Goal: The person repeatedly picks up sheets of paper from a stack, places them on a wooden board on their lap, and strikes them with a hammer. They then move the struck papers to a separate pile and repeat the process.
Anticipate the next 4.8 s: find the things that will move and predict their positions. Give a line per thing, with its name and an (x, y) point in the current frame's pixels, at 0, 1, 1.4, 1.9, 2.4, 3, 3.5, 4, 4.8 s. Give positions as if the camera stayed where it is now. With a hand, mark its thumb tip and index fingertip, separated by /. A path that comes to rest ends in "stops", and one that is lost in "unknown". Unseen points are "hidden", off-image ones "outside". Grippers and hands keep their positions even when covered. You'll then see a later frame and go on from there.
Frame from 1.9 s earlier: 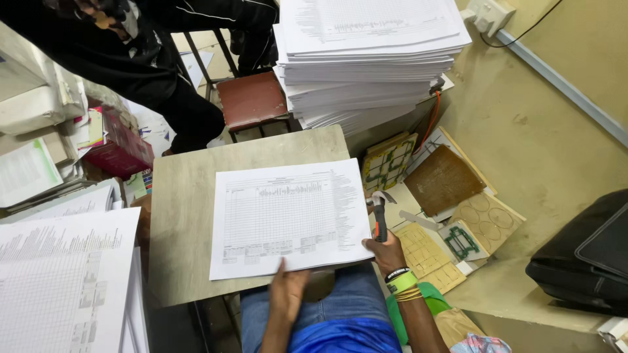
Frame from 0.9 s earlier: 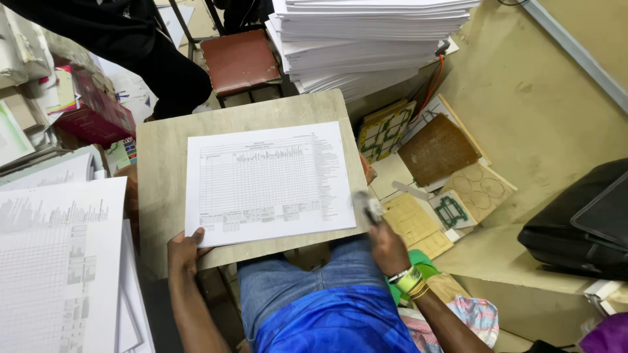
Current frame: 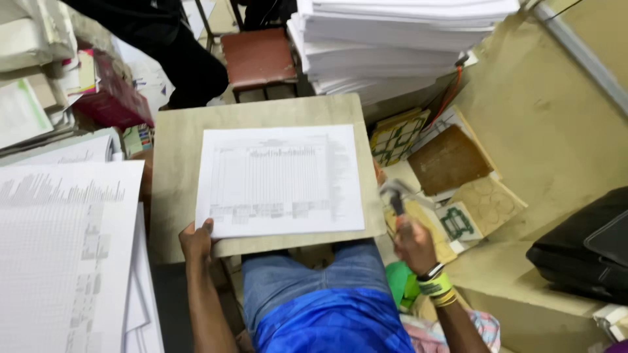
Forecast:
claw hammer with black and orange handle: (399, 210) (419, 125) (389, 114) (396, 144) (403, 176) (400, 170) (418, 213) (446, 184) (398, 125)
right hand: (405, 220)/(397, 235) (426, 141)/(401, 147) (394, 125)/(377, 141) (386, 153)/(373, 168) (394, 189)/(381, 195) (408, 175)/(394, 194) (422, 227)/(398, 232) (446, 203)/(417, 196) (408, 139)/(384, 157)

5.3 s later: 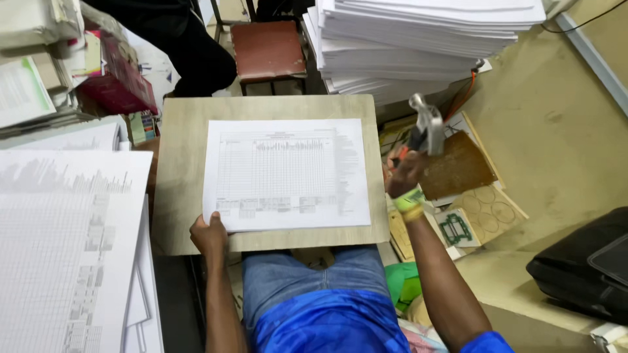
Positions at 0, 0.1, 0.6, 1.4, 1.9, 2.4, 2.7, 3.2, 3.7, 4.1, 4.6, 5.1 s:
claw hammer with black and orange handle: (414, 140) (375, 154) (377, 188) (416, 240) (407, 231) (387, 230) (404, 233) (409, 253) (411, 248) (429, 251) (383, 230) (390, 230)
set of printed white sheets: (286, 175) (287, 173) (285, 175) (295, 155) outside (56, 259) stops
set of printed white sheets: outside outside outside outside outside outside outside outside (424, 27) (363, 88) (288, 197) (283, 193)
left hand: (219, 214)/(212, 213) (218, 212)/(212, 211) (218, 215)/(213, 214) (257, 156)/(254, 178) outside (106, 331)/(174, 296) (360, 93)/(355, 90) (338, 12)/(352, 12) (348, 54)/(359, 42) (259, 52)/(232, 75) (219, 195)/(217, 198) (214, 195)/(214, 198)
right hand: (388, 144)/(378, 166) (378, 153)/(372, 177) (387, 190)/(380, 212) (420, 243)/(406, 260) (410, 234)/(396, 251) (388, 236)/(383, 256) (404, 240)/(394, 260) (406, 260)/(399, 278) (410, 259)/(403, 276) (429, 259)/(418, 278) (390, 239)/(374, 242) (394, 234)/(386, 251)

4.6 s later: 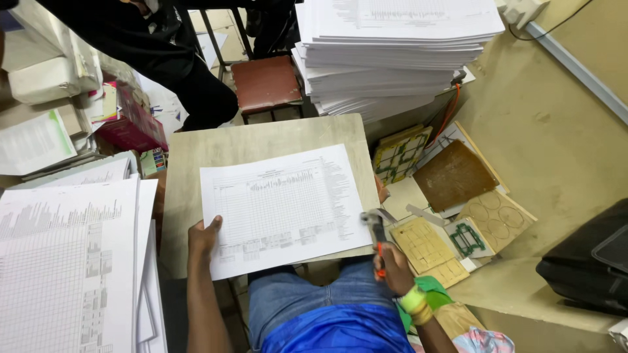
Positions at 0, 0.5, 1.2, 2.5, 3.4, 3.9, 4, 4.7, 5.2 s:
claw hammer with black and orange handle: (379, 237) (386, 236) (376, 235) (395, 183) (363, 194) (363, 158) (372, 144) (355, 158) (373, 189)
right hand: (386, 244)/(373, 250) (390, 240)/(384, 258) (378, 238)/(376, 261) (405, 194)/(390, 213) (362, 196)/(368, 215) (365, 158)/(362, 177) (380, 142)/(371, 162) (360, 157)/(360, 179) (379, 189)/(373, 211)

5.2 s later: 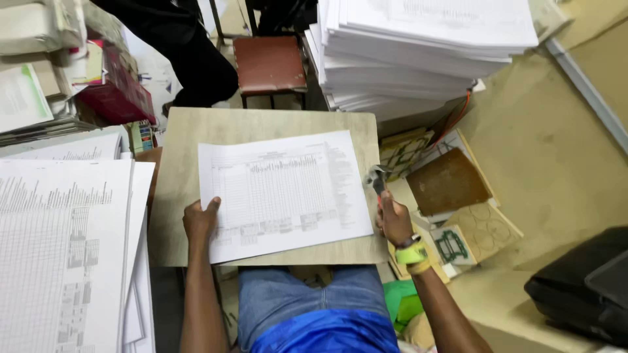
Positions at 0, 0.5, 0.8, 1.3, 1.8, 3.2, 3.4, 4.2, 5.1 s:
claw hammer with black and orange handle: (381, 193) (418, 189) (384, 224) (432, 196) (416, 144) (397, 214) (408, 220) (409, 239) (416, 253)
set of printed white sheets: (283, 196) (280, 195) (285, 192) (281, 197) (284, 193) (113, 187) stops
set of printed white sheets: (437, 18) (437, 18) (437, 18) (437, 18) (437, 18) (437, 18) (437, 18) outside (459, 8)
left hand: (216, 200)/(216, 208) (213, 202)/(214, 213) (215, 200)/(216, 211) (214, 199)/(215, 209) (215, 202)/(215, 208) (17, 317)/outside (256, 151)/(248, 134) (357, 66)/(384, 64) (338, 61)/(372, 27)
right hand: (387, 194)/(378, 216) (427, 200)/(404, 219) (391, 230)/(382, 252) (439, 207)/(410, 217) (416, 158)/(392, 167) (401, 215)/(392, 234) (414, 223)/(400, 239) (413, 246)/(402, 261) (419, 261)/(409, 275)

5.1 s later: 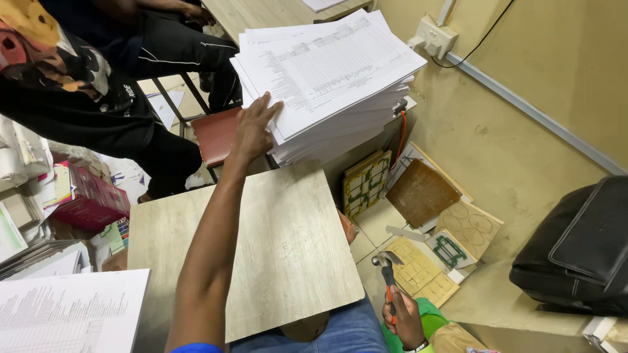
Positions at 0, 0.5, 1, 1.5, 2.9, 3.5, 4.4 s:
claw hammer with black and orange handle: (389, 280) (391, 279) (394, 278) (399, 284) (397, 290) (388, 284) (402, 286)
set of printed white sheets: (334, 74) (333, 69) (337, 72) (338, 63) (344, 77) (353, 127) (276, 285)
left hand: (261, 133)/(279, 100) (262, 126)/(277, 96) (249, 119)/(278, 101) (268, 105)/(285, 93) (303, 119)/(318, 114) (298, 132)/(314, 118) (202, 279)/(186, 302)

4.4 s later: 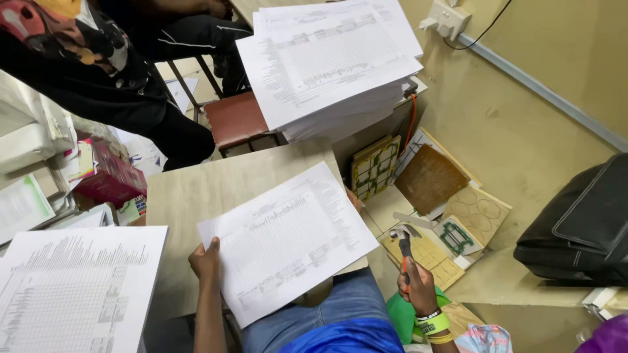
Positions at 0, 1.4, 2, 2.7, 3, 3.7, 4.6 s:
claw hammer with black and orange handle: (406, 253) (387, 221) (354, 232) (371, 193) (344, 168) (317, 177) (322, 206)
set of printed white sheets: (286, 241) (258, 234) stops
left hand: (216, 240)/(202, 259) (189, 249)/(189, 248) stops
right hand: (408, 259)/(403, 276) (395, 231)/(375, 241) (359, 234)/(359, 253) (374, 206)/(360, 199) (355, 173)/(345, 193) (315, 185)/(318, 183) (344, 195)/(341, 219)

